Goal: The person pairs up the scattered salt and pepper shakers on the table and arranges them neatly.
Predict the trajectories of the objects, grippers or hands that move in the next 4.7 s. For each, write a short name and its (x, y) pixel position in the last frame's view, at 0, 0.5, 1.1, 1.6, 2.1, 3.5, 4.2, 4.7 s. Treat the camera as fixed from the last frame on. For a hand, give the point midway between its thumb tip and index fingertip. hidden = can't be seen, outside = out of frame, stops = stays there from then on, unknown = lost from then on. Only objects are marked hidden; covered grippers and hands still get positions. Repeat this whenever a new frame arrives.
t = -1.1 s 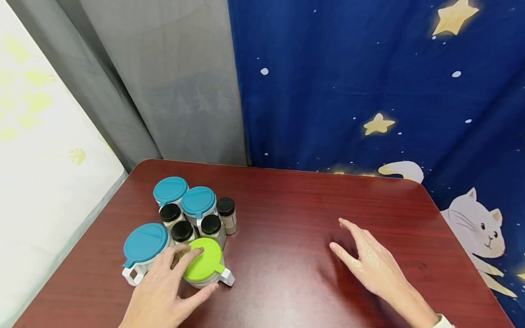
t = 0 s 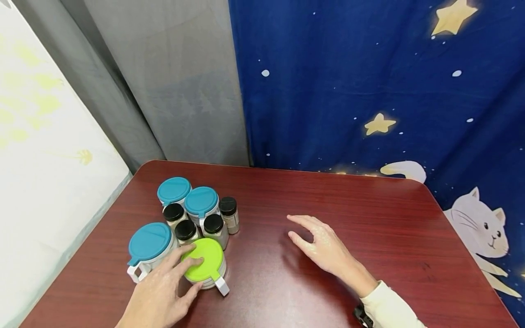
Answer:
green-lidded seasoning jar: (204, 262) (206, 263) (206, 268) (205, 267) (206, 267) (214, 264) (230, 264) (243, 262)
round black-capped labeled shaker: (230, 215) (230, 215) (230, 215) (230, 215) (229, 216) (253, 234) (264, 249) (274, 249)
left hand: (199, 275) (215, 279) (211, 279) (200, 271) (203, 274) (211, 273) (228, 272) (241, 270)
right hand: (283, 226) (273, 223) (253, 217) (231, 213) (223, 215) (242, 235) (253, 249) (262, 251)

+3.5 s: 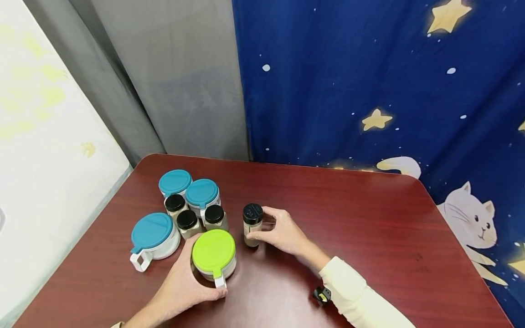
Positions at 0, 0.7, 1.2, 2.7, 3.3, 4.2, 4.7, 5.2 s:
green-lidded seasoning jar: (214, 253) (230, 253) (243, 251) (273, 241) (288, 235) (299, 232) (306, 229) (313, 227)
round black-capped labeled shaker: (253, 224) (263, 239) (273, 239) (302, 233) (317, 228) (328, 228) (336, 223) (343, 222)
left hand: (212, 262) (228, 261) (241, 259) (270, 248) (286, 242) (296, 239) (303, 237) (311, 234)
right hand: (242, 226) (253, 239) (261, 241) (291, 236) (306, 230) (317, 230) (325, 225) (333, 223)

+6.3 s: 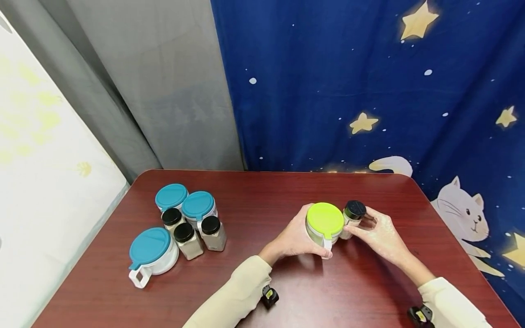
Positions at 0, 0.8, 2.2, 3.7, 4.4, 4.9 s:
green-lidded seasoning jar: (324, 224) (332, 216) (348, 207) (352, 199) stops
round black-capped labeled shaker: (351, 219) (359, 214) (372, 209) (376, 198) stops
left hand: (323, 230) (331, 223) (346, 212) (350, 205) (342, 199) (328, 194)
right hand: (342, 220) (350, 215) (363, 208) (369, 200) (378, 199) (381, 210)

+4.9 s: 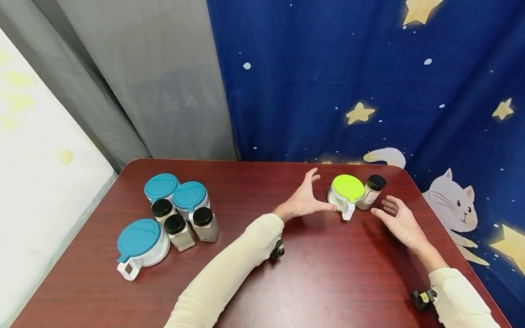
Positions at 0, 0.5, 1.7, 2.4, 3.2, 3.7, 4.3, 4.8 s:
left hand: (323, 187) (318, 190) (298, 211) (277, 235) (232, 259) (193, 261) (113, 245) (94, 228)
right hand: (375, 203) (370, 210) (350, 226) (337, 235) (306, 241) (273, 245) (243, 234) (224, 226)

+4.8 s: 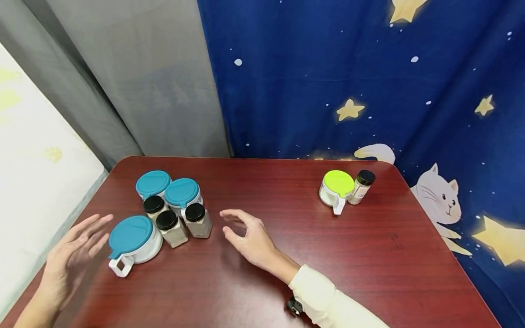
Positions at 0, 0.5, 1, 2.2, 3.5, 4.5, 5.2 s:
blue-lidded seasoning jar: (135, 240) (135, 240) (136, 244) (135, 252) (144, 264) (173, 264) (194, 260)
square black-capped pepper shaker: (199, 220) (198, 220) (201, 221) (207, 224) (193, 248) (207, 252) (228, 252)
left hand: (85, 225) (113, 223) (115, 234) (128, 254) (139, 268) (170, 267) (191, 263)
right hand: (216, 221) (195, 217) (192, 219) (198, 223) (182, 249) (197, 254) (217, 253)

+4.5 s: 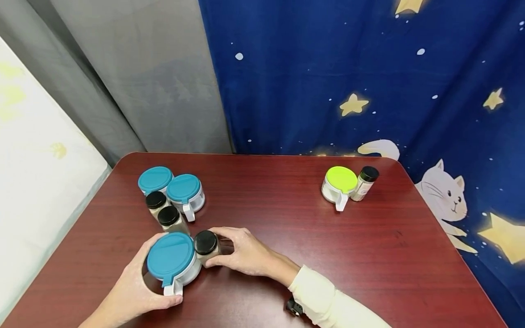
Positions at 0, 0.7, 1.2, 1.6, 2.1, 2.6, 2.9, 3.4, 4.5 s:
blue-lidded seasoning jar: (174, 260) (195, 256) (211, 252) (226, 249) (241, 245) (256, 242) (268, 241) (280, 238) (326, 231)
square black-capped pepper shaker: (208, 249) (229, 248) (244, 246) (259, 243) (273, 242) (288, 241) (298, 240) (311, 238) (355, 234)
left hand: (171, 262) (193, 259) (209, 257) (222, 253) (238, 250) (254, 248) (265, 247) (278, 243) (326, 236)
right hand: (198, 250) (218, 249) (234, 247) (249, 244) (265, 242) (281, 240) (291, 240) (305, 236) (349, 232)

